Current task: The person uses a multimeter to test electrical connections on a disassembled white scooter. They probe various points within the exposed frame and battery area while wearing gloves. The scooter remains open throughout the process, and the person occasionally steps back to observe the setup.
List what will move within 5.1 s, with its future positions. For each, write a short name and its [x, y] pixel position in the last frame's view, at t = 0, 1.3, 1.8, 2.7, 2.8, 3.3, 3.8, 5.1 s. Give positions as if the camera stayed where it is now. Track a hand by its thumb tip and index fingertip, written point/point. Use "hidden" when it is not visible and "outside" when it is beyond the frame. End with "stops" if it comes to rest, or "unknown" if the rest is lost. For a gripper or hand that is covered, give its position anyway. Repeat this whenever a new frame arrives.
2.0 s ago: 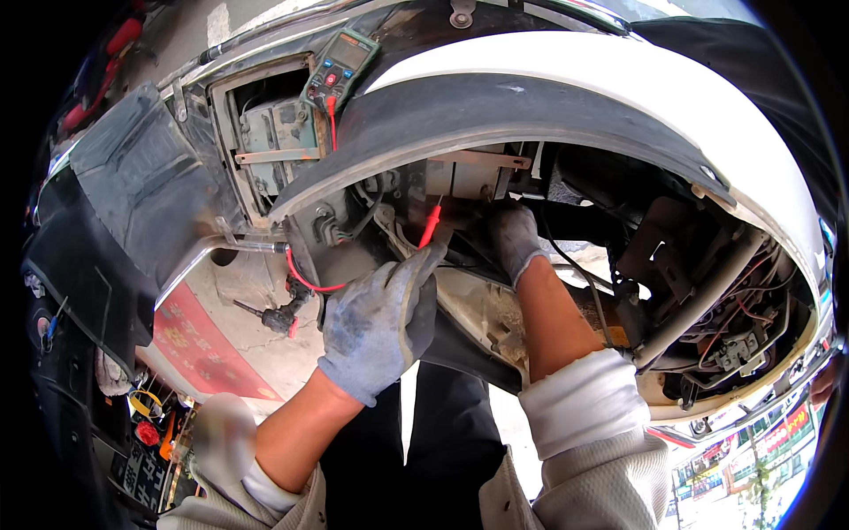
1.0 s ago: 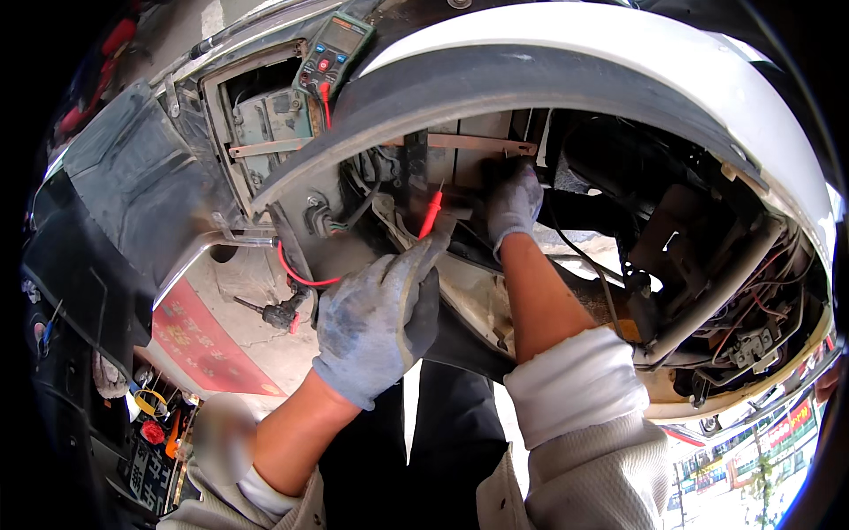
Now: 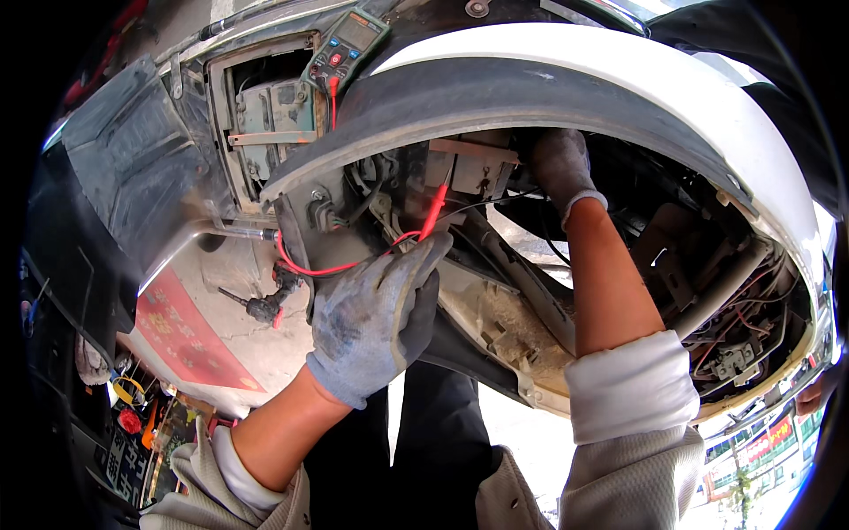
black multimeter test probe: hidden hidden hidden hidden hidden hidden [506, 136] [511, 194]
left hand: [416, 280]/[437, 243] [415, 273]/[432, 242] [427, 281]/[434, 242] [424, 280]/[444, 245] [422, 281]/[441, 245] [416, 275]/[435, 241] [406, 132]/[407, 130] [400, 140]/[396, 118]
right hand: [522, 125]/[533, 118] [484, 158]/[496, 149] [524, 115]/[535, 122] [534, 123]/[540, 118] [535, 124]/[540, 119] [520, 134]/[531, 129] [506, 154]/[505, 140] [511, 202]/[515, 199]

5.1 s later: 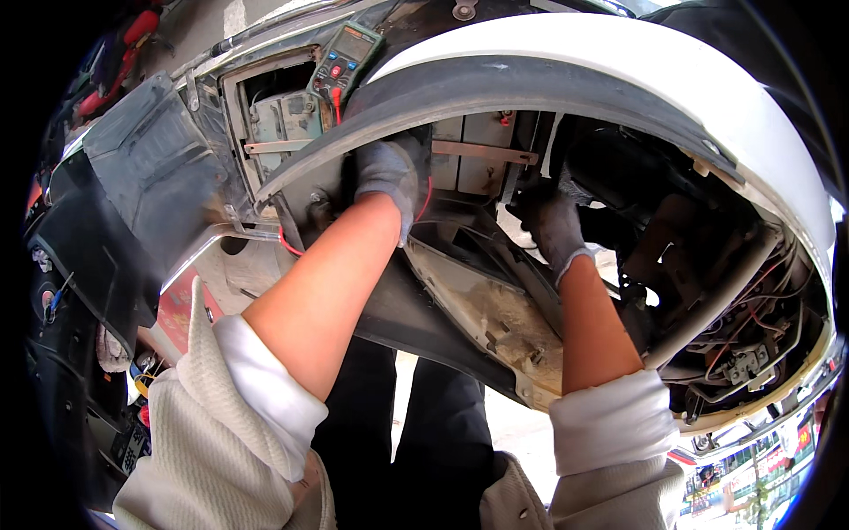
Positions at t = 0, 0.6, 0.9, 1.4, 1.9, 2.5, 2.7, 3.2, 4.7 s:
black multimeter test probe: [520, 196] [504, 195] [495, 195] [503, 189] [504, 194] [509, 193] [510, 192] [509, 193] hidden
left hand: [406, 147]/[401, 126] [418, 128]/[417, 119] [421, 140]/[411, 122] [408, 128]/[408, 116] [438, 150]/[425, 139] [444, 145]/[428, 136] [442, 145]/[427, 137] [443, 147]/[431, 139] [478, 143]/[471, 141]
right hand: [520, 204]/[524, 201] [485, 221]/[490, 211] [486, 216]/[489, 198] [495, 197]/[500, 185] [502, 200]/[508, 186] [514, 194]/[506, 184] [502, 200]/[506, 185] [508, 201]/[508, 180] [483, 211]/[492, 189]

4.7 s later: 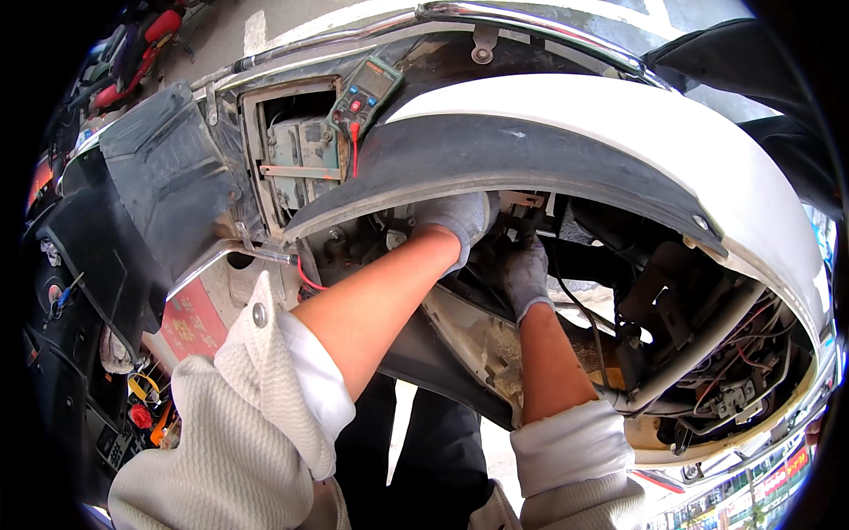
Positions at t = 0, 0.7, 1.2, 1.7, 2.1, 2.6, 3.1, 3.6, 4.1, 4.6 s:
red multimeter test probe: hidden hidden hidden hidden hidden [513, 401] [224, 211] [393, 65] stops
left hand: [488, 182]/[481, 179] [516, 181]/[501, 171] unknown
right hand: [488, 246]/[498, 225] [501, 230]/[507, 217] [500, 240]/[507, 221] [507, 234]/[510, 221] [511, 239]/[519, 226] [484, 398]/[477, 354] [243, 398]/[243, 348] [477, 435]/[473, 434] [482, 367]/[482, 369] [479, 342]/[480, 340]

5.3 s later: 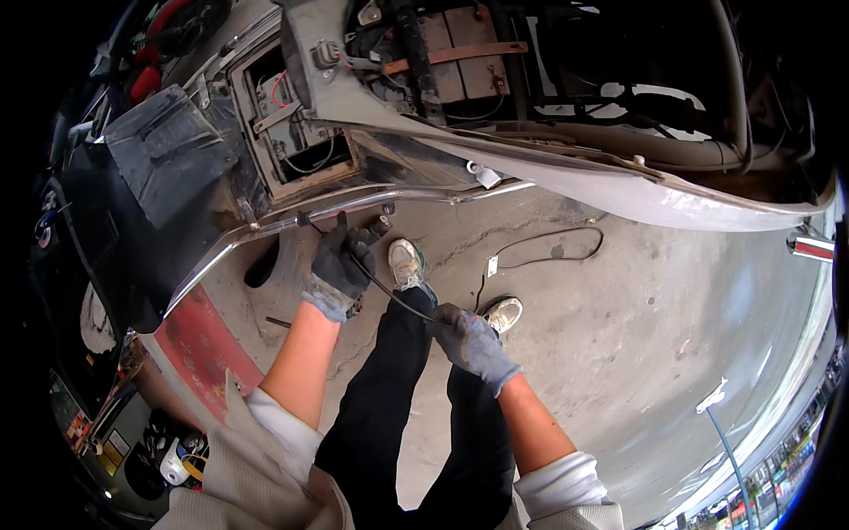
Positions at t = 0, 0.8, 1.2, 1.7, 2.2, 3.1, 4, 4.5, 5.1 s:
black power cable with white tag: [492, 266] [393, 216] [396, 215] [439, 237] [440, 238] [441, 240] [430, 212] [428, 209] [426, 206]
left hand: [334, 225]/[353, 221] [332, 120]/[330, 96] [331, 91]/[334, 67] [345, 98]/[337, 61] [339, 99]/[338, 70] [319, 139]/[320, 108] [330, 98]/[335, 94] [328, 75]/[336, 70] [321, 70]/[347, 58]
right hand: [437, 334]/[435, 320] [686, 182]/[674, 150] [604, 100]/[612, 103] [457, 13]/outside [423, 99]/[488, 58] [351, 62]/[341, 52] [319, 55]/[323, 37] [302, 62]/[305, 53] [348, 73]/[295, 41]

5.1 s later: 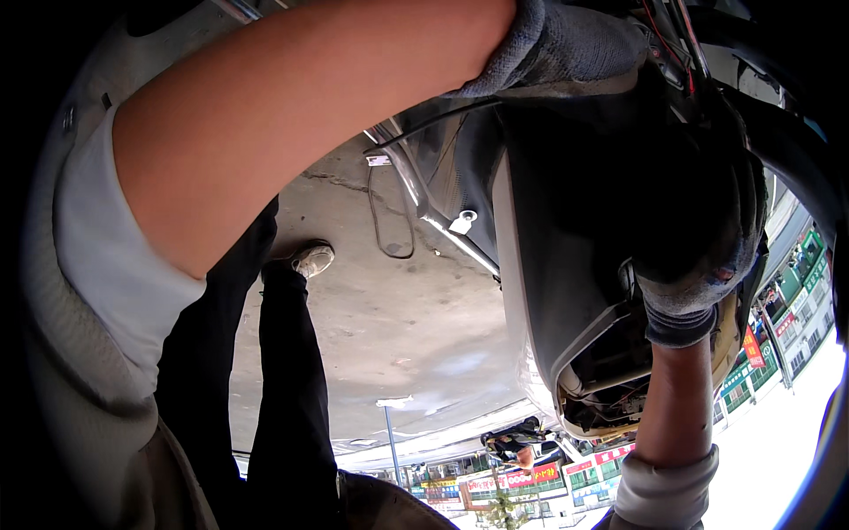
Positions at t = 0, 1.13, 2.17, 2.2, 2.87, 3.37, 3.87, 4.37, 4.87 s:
black power cable with white tag: [381, 160] [342, 168] stops
left hand: [605, 66]/[610, 91] [161, 402]/[165, 409] [180, 383]/[181, 383] [186, 390]/[189, 391] [255, 440]/[261, 442] [282, 431]/[288, 432] [284, 420]/[290, 421] [282, 434]/[289, 440] [251, 440]/[254, 435]
right hand: [630, 206]/[701, 137] [434, 466]/[443, 464] [434, 446]/[435, 437] [444, 440]/[444, 432] [546, 410]/[549, 396] [511, 409]/[510, 390] [530, 380]/[524, 373] [517, 370]/[505, 369] [542, 349]/[542, 347]

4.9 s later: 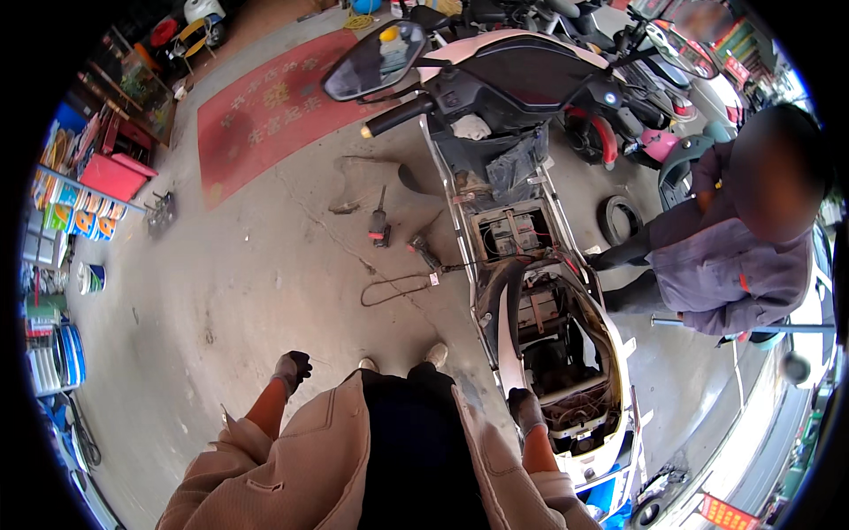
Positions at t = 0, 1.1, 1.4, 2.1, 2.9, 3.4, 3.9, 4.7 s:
left hand: [305, 356]/[307, 359] [381, 255]/[373, 267] [364, 265]/[357, 277] [344, 304]/[339, 309] [362, 296]/[357, 288] [367, 290]/[364, 286] [363, 297]/[364, 296] [363, 300]/[363, 298]
right hand: [510, 399]/[510, 399] [507, 427]/[503, 431] [499, 434]/[490, 438] [502, 369]/[495, 377] [383, 357]/[382, 353] stops

